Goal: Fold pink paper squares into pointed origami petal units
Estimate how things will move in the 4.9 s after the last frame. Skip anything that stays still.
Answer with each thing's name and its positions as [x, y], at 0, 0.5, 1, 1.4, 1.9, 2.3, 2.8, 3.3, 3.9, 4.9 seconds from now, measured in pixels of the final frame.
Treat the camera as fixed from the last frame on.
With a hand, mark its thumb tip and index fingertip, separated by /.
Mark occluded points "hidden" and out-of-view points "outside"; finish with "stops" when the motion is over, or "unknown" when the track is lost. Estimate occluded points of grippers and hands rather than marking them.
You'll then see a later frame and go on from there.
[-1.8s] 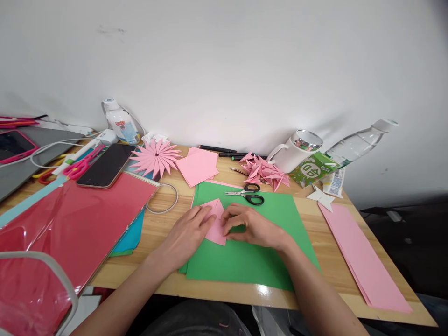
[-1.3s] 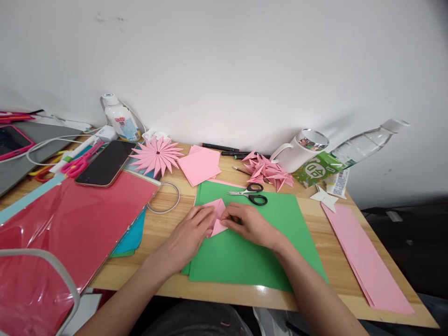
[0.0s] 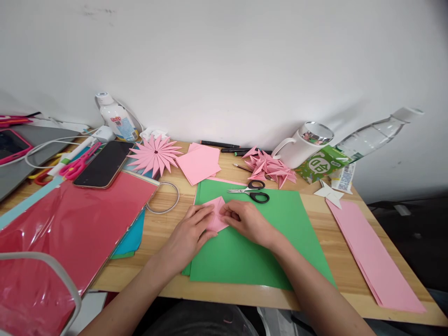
left hand: [216, 232]/[220, 217] [214, 229]/[220, 216] [216, 233]/[219, 219] [216, 232]/[219, 222] [211, 228]/[218, 226] stops
right hand: [223, 218]/[222, 220] [223, 218]/[222, 219] [224, 218]/[223, 219] [225, 218]/[223, 220] [225, 217]/[223, 219] [226, 217]/[224, 219] [226, 217]/[224, 220] [226, 216]/[225, 220] [224, 225]/[223, 226] [234, 223]/[234, 225]

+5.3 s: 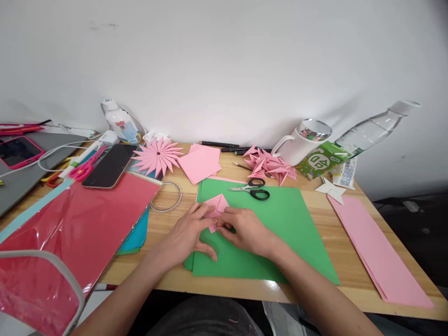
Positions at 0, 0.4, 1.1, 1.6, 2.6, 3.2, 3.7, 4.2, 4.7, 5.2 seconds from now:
folded pink paper square: [216, 211] [216, 211] [216, 210] [216, 211] [220, 212] [221, 224] [221, 227] [215, 225] [214, 222] [214, 220]
left hand: [219, 262]/[224, 225] [211, 223]/[224, 223] [215, 236]/[220, 230] [218, 242]/[222, 229] [221, 234]/[223, 219] [210, 220]/[214, 203] [213, 242]/[218, 231] [209, 246]/[214, 238] [206, 234]/[212, 236] [204, 228]/[209, 227]
right hand: [220, 228]/[217, 231] [215, 227]/[222, 228] [215, 227]/[220, 224] [222, 228]/[223, 226] [235, 211]/[230, 210] [228, 219]/[221, 199] [229, 215]/[219, 220] [226, 234]/[223, 235] [222, 245]/[218, 236] [219, 225]/[221, 228]

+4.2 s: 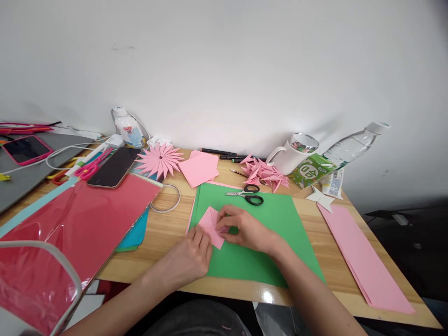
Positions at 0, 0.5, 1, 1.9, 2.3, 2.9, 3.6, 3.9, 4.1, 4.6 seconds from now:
left hand: [204, 246]/[210, 240] [203, 234]/[208, 236] [201, 229]/[206, 228] [202, 234]/[207, 230] [217, 263]/[215, 241] [212, 261]/[214, 241] [206, 263]/[213, 244] [209, 258]/[211, 240] [209, 256]/[209, 239] [205, 263]/[209, 244]
right hand: [222, 236]/[219, 236] [217, 245]/[214, 237] [216, 227]/[217, 230] [215, 228]/[210, 231] stops

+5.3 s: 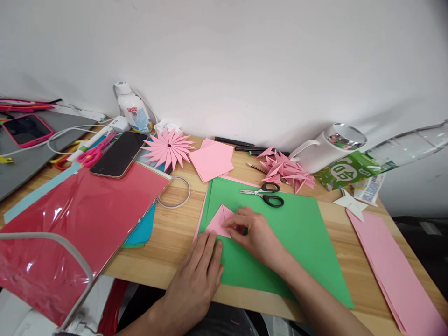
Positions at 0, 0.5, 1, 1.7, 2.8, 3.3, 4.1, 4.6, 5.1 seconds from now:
folded pink paper square: [222, 223] [221, 224] [223, 223] [222, 223] [233, 226] [233, 227] [231, 231] stops
left hand: [221, 266]/[221, 245] [236, 264]/[223, 238] [237, 264]/[221, 241] [232, 258]/[224, 240] [225, 261]/[224, 234] [228, 251]/[231, 228] [226, 244]/[227, 232] stops
right hand: [230, 228]/[223, 232] [231, 228]/[227, 230] [237, 225]/[233, 228] [231, 233]/[230, 236] [242, 216]/[236, 204] [240, 219]/[235, 211] [236, 229]/[229, 234] [238, 232]/[233, 238] [241, 235]/[232, 238]

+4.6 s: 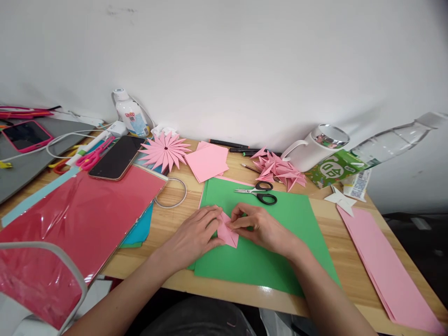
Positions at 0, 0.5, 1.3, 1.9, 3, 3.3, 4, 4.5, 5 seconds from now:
folded pink paper square: [227, 230] [227, 230] [227, 230] [227, 230] [227, 229] [227, 229] [227, 230] [229, 228] [237, 221]
left hand: [225, 242]/[224, 227] [224, 242]/[225, 229] [223, 242]/[228, 229] [224, 241]/[227, 228] [224, 242]/[226, 229] [224, 242]/[225, 229] [225, 242]/[225, 231] [226, 238]/[221, 229] [241, 202]/[234, 203]
right hand: [233, 229]/[228, 235] [235, 232]/[227, 235] [238, 229]/[231, 232] [238, 231]/[242, 242] [232, 223]/[218, 216] [232, 222]/[218, 213] [227, 221]/[217, 209] [224, 217]/[228, 218] [234, 210]/[239, 216]

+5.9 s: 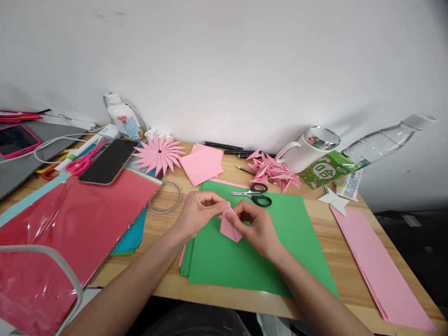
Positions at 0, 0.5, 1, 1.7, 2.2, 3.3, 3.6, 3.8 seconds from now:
folded pink paper square: [231, 224] [235, 229] [233, 225] [234, 226] [238, 230] [233, 224] [229, 224] [227, 226]
right hand: [226, 215]/[234, 223] [228, 216]/[240, 224] [228, 215]/[236, 223] [227, 218]/[238, 226] [230, 218]/[241, 225] [228, 223]/[242, 228] [226, 218]/[233, 225] [225, 217]/[231, 225]

